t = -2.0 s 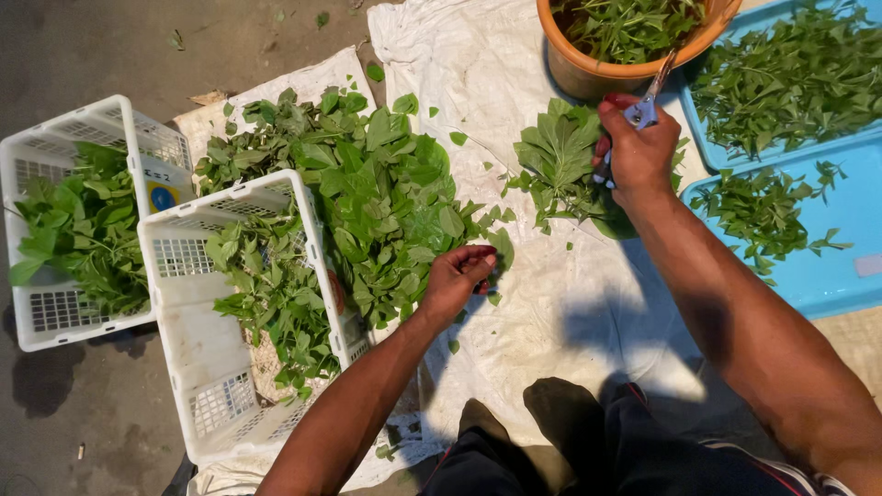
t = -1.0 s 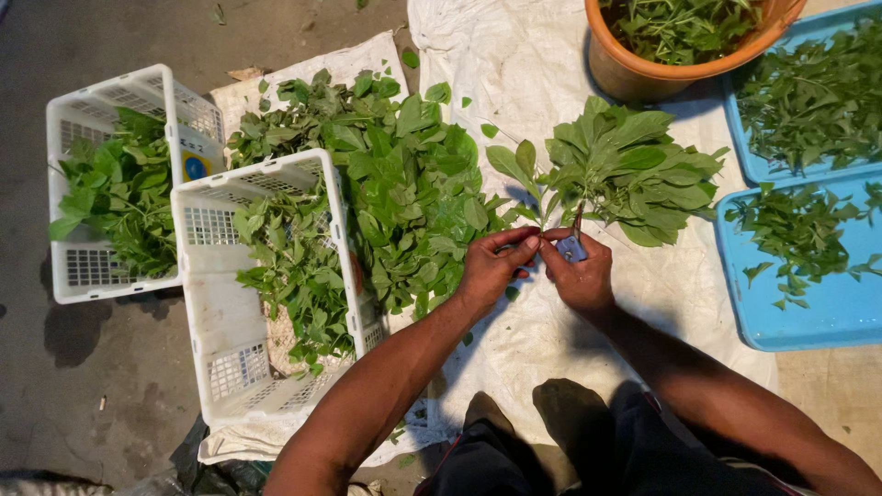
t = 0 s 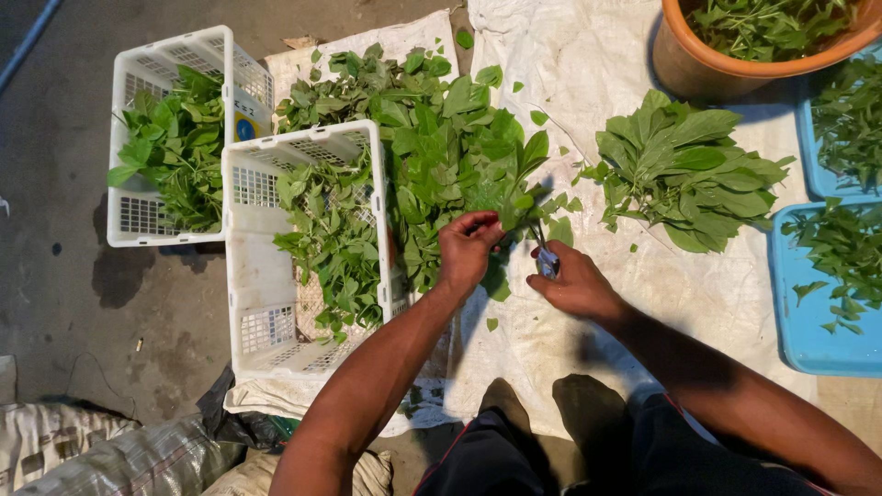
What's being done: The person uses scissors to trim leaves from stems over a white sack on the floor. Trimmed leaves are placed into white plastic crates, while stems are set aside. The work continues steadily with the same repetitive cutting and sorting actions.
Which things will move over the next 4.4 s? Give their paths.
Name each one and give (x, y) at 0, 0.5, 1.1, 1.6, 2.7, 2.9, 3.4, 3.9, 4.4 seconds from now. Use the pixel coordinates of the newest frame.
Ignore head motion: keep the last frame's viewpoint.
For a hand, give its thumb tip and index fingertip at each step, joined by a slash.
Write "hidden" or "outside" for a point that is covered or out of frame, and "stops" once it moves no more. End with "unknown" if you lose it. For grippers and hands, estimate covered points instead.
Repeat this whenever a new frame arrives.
blue-handled scissors: (546, 256) (527, 247) (530, 237) (536, 230) (535, 219) (548, 217) (545, 229) (550, 237) (555, 244)
leafy green sprig: (514, 190) (515, 201) (500, 201) (508, 212) (486, 217) (484, 218) (487, 222) (504, 240) (510, 256)
left hand: (504, 226)/(500, 217) (495, 235)/(491, 226) (486, 241)/(487, 233) (489, 248)/(491, 237) (485, 250)/(482, 248) (479, 252)/(478, 251) (476, 255)/(475, 253) (482, 269)/(482, 260) (486, 273)/(486, 265)
right hand: (532, 279)/(538, 261) (518, 272)/(525, 261) (528, 264)/(533, 250) (530, 256)/(538, 244) (542, 228)/(543, 223) (549, 234)/(551, 224) (542, 255)/(544, 233) (564, 256)/(547, 238) (576, 257)/(557, 248)

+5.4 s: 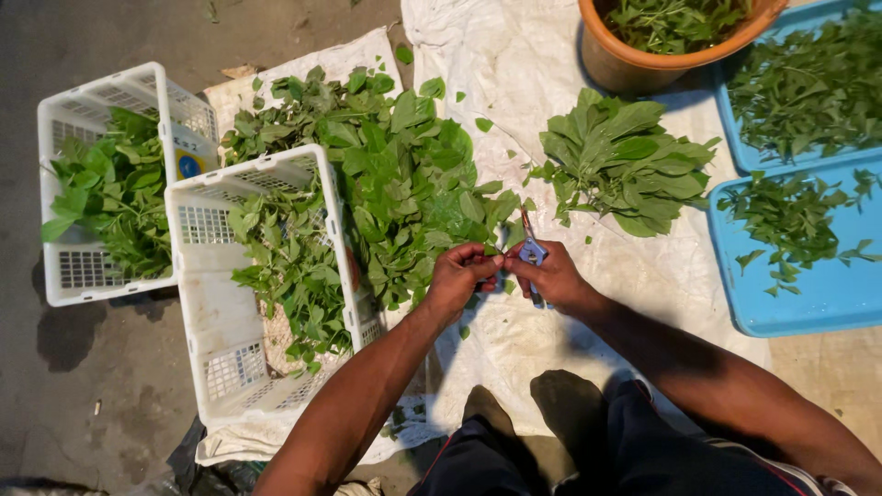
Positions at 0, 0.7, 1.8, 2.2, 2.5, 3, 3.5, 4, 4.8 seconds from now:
blue-handled scissors: (531, 251) (593, 187) (588, 175) (591, 206) (555, 220) (540, 202) (543, 209) (512, 237) (493, 236)
leafy green sprig: hidden hidden (569, 179) (544, 185) (505, 195) (491, 213) (488, 221) (464, 224) (456, 228)
left hand: (499, 258)/(494, 256) (494, 277)/(493, 266) (507, 262)/(505, 257) (512, 244)/(513, 234) (513, 231)/(515, 213) (496, 240)/(502, 235) (488, 248)/(488, 239) (450, 238)/(446, 230) (444, 250)/(446, 239)
right hand: (507, 263)/(508, 265) (570, 194)/(588, 198) (568, 179)/(589, 179) (554, 210)/(554, 206) (526, 225)/(521, 224) (514, 217)/(509, 207) (514, 229)/(514, 220) (511, 266)/(512, 246) (506, 255)/(497, 236)

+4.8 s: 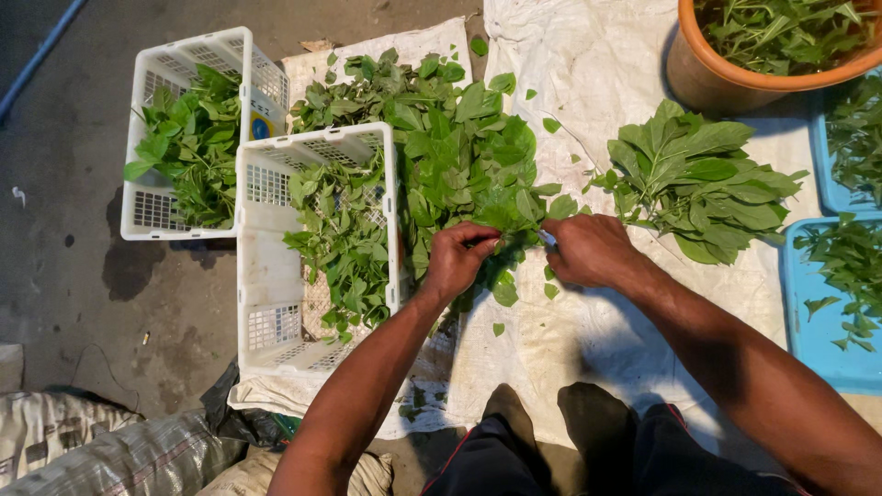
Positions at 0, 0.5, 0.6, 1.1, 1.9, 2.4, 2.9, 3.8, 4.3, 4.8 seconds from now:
blue-handled scissors: (547, 237) (563, 230) (559, 235) (571, 244) (763, 127) (669, 195) (613, 236) (571, 232) (562, 225) (547, 209)
leafy green sprig: (510, 223) (516, 230) (517, 232) (527, 237) hidden hidden hidden hidden hidden hidden
leafy green sprig: hidden hidden hidden hidden hidden (660, 159) (573, 171) (529, 187) (497, 189) (513, 196)
left hand: (495, 244)/(498, 233) (500, 256)/(502, 246) (504, 261)/(505, 251) (525, 248)/(526, 244) (572, 250)/(570, 236) (566, 250)/(566, 242) (576, 224)/(578, 219) (526, 236)/(533, 238) (498, 241)/(505, 241) (502, 248)/(510, 251)
right hand: (558, 258)/(551, 237) (576, 253)/(557, 232) (576, 253)/(549, 234) (544, 259)/(538, 255) (724, 117)/(724, 121) (640, 192)/(644, 202) (581, 235)/(581, 232) (568, 236)/(567, 228) (551, 242)/(561, 229) (538, 221)/(543, 207)

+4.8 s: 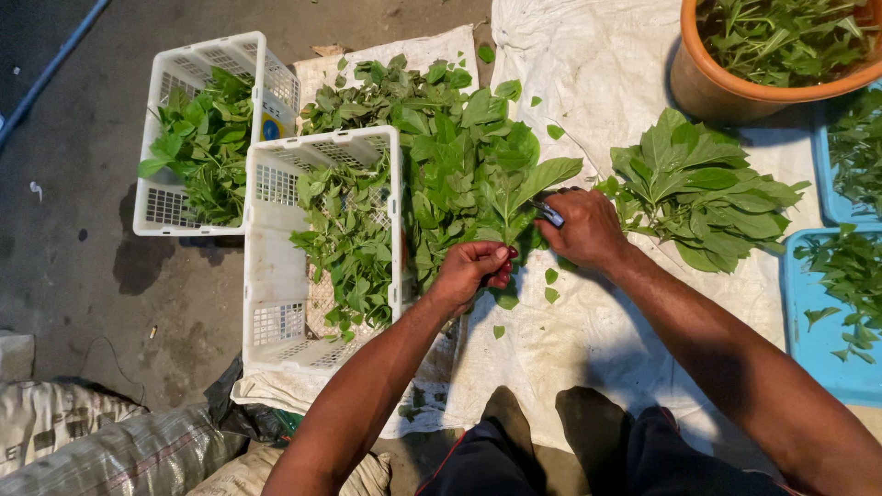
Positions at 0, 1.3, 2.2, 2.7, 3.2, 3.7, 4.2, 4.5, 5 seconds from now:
blue-handled scissors: (549, 214) (553, 219) (537, 229) (531, 261) (544, 256) (670, 178) (671, 204) (671, 204) (598, 245)
leafy green sprig: (515, 200) (494, 220) (503, 242) (499, 237) (510, 243) hidden hidden hidden hidden
leafy green sprig: hidden hidden hidden hidden hidden hidden (652, 188) (652, 186) (557, 206)
left hand: (503, 251)/(511, 254) (485, 261)/(488, 255) (485, 264)/(490, 258) (480, 249)/(481, 240) (501, 253)/(504, 251) (558, 261)/(562, 254) (549, 280)/(552, 272) (555, 276)/(556, 269) (559, 240)/(563, 237)
right hand: (540, 225)/(545, 211) (548, 243)/(544, 220) (535, 254)/(536, 237) (529, 284)/(535, 271) (520, 270)/(518, 268) (634, 174)/(631, 176) (646, 206)/(660, 212) (645, 200)/(653, 214) (566, 243)/(565, 239)

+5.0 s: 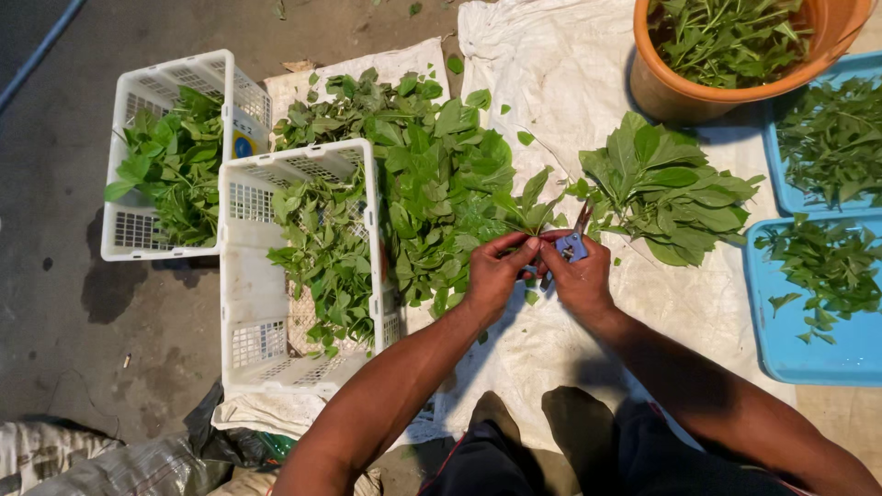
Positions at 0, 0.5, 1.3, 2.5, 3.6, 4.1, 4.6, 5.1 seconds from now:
blue-handled scissors: (572, 245) (545, 243) (539, 229) (527, 252) (679, 160) (653, 183) (608, 206) (532, 258)
leafy green sprig: (531, 209) (504, 203) (500, 221) (496, 249) hidden hidden hidden hidden
leafy green sprig: hidden hidden hidden hidden (648, 156) (611, 165) (534, 199) (516, 214)
left hand: (534, 243)/(538, 239) (500, 232)/(508, 236) (490, 246)/(491, 243) (486, 265)/(496, 265) (541, 269)/(544, 264) (550, 245)/(547, 231) (532, 247)/(535, 243) (493, 236)/(487, 227)
right hand: (541, 245)/(540, 241) (531, 251)/(535, 232) (524, 238)/(535, 230) (526, 264)/(524, 252) (666, 170)/(679, 141) (640, 178)/(644, 167) (582, 204)/(594, 168) (528, 282)/(531, 257)

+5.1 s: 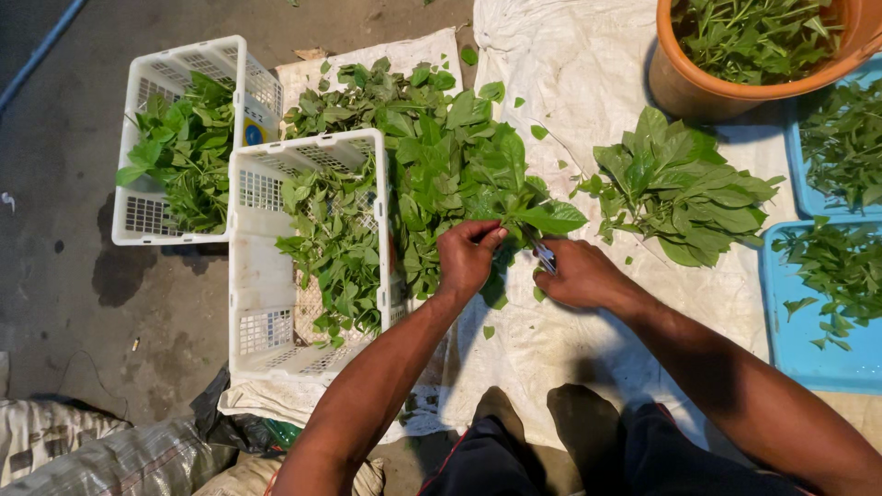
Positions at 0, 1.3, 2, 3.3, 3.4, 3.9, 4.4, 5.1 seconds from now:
blue-handled scissors: (543, 255) (552, 232) (543, 221) (534, 258) (531, 259) (529, 257) (555, 244) (649, 204)
leafy green sprig: (528, 209) (493, 214) (499, 226) (502, 238) (502, 241) (505, 243) (526, 252) hidden
left hand: (503, 231)/(498, 222) (470, 243)/(478, 232) (479, 255)/(480, 251) (487, 257)/(488, 249) (488, 258)/(489, 249) (489, 260)/(490, 250) (522, 264)/(530, 272) (530, 275)/(532, 274)
right hand: (537, 279)/(541, 253) (551, 260)/(552, 240) (552, 247)/(540, 222) (537, 282)/(536, 264) (536, 281)/(530, 261) (535, 275)/(528, 258) (527, 253)/(530, 251) (641, 218)/(650, 221)

